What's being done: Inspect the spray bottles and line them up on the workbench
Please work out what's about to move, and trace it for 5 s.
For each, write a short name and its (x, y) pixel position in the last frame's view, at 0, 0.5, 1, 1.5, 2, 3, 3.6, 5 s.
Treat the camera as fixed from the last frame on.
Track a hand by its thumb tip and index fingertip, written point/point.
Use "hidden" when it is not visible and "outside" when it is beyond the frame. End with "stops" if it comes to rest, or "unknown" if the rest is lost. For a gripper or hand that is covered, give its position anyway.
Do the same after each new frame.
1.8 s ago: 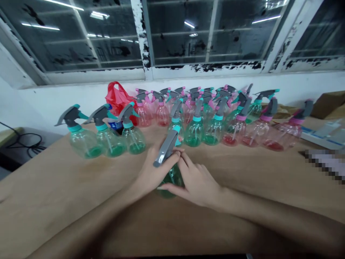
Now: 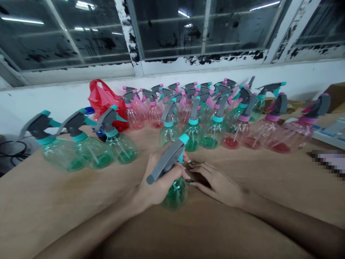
left hand: (183, 166)/(188, 166) (184, 165)/(192, 161) (184, 166)/(192, 149) (185, 165)/(192, 149) (185, 165)/(193, 173) (183, 163)/(189, 174) (185, 162)/(193, 173) (184, 162)/(192, 171)
right hand: (194, 184)/(190, 174) (195, 184)/(190, 175) (195, 184)/(190, 175) (195, 192)/(187, 171) stops

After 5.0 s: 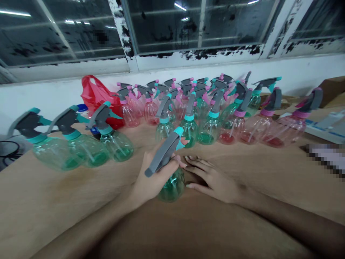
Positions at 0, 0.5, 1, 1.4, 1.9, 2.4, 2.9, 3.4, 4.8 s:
left hand: (179, 158)/(186, 167) (179, 162)/(182, 162) (178, 160)/(188, 168) (178, 160)/(187, 166) (178, 160)/(185, 165) (178, 161)/(189, 157) (183, 155)/(186, 167) (181, 157)/(186, 145) (181, 158)/(187, 147)

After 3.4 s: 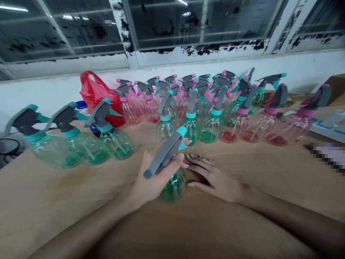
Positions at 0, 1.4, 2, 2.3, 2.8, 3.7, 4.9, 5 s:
green spray bottle with grey and teal trigger: (170, 170) (170, 170) (170, 170) (170, 170) (169, 171) (170, 171) (165, 168) (160, 167)
left hand: (183, 155)/(188, 143) (183, 156)/(189, 145) (184, 156)/(188, 144) (184, 155)/(190, 147) (183, 154)/(188, 150) (184, 156)/(190, 161) (177, 153)/(172, 144) (173, 155)/(166, 147)
right hand: (192, 186)/(185, 165) (192, 186)/(185, 166) (192, 186)/(185, 165) (192, 186)/(184, 165) (192, 186)/(184, 165) (192, 186)/(184, 165) (165, 198)/(170, 160) (157, 195)/(163, 160)

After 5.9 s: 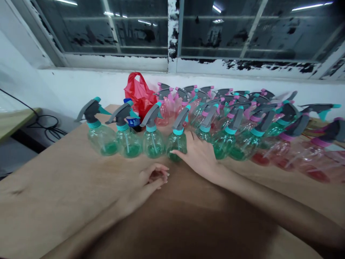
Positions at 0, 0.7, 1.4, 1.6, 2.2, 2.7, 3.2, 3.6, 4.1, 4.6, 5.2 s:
green spray bottle with grey and teal trigger: (204, 132) (204, 132) (202, 134) (203, 135) (229, 196) (234, 200) (239, 180) stops
left hand: (166, 176)/(167, 172) (170, 174)/(172, 171) (189, 173)/(189, 172) (189, 171)/(189, 170) (260, 195)/(240, 152) (256, 184)/(265, 183) (248, 169)/(259, 161) (248, 170)/(257, 162) (252, 170)/(255, 174) (254, 168)/(256, 176) (260, 175)/(258, 160)
right hand: (174, 151)/(185, 134) (184, 149)/(191, 130) (196, 136)/(206, 129) (197, 139)/(205, 133) (216, 215)/(218, 178) (232, 240)/(228, 183) (236, 195)/(230, 172) stops

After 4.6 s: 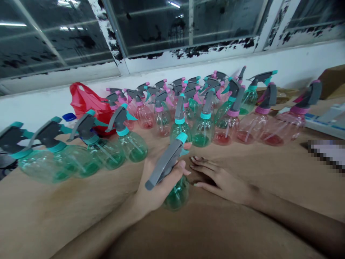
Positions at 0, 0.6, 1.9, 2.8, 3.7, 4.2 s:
left hand: (185, 161)/(191, 168) (190, 167)/(193, 151) (186, 173)/(202, 159) (186, 164)/(189, 170) (184, 168)/(193, 164) (184, 167)/(191, 171)

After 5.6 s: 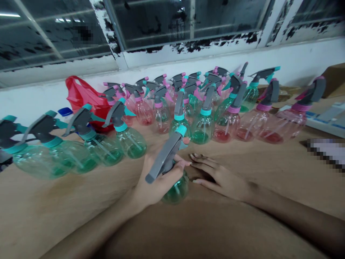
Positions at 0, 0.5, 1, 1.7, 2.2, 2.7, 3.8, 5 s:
left hand: (181, 162)/(187, 164) (183, 160)/(188, 165) (183, 162)/(186, 167) (184, 160)/(188, 169) (182, 158)/(187, 166) (182, 160)/(188, 147) (181, 166)/(189, 169) (183, 159)/(190, 148)

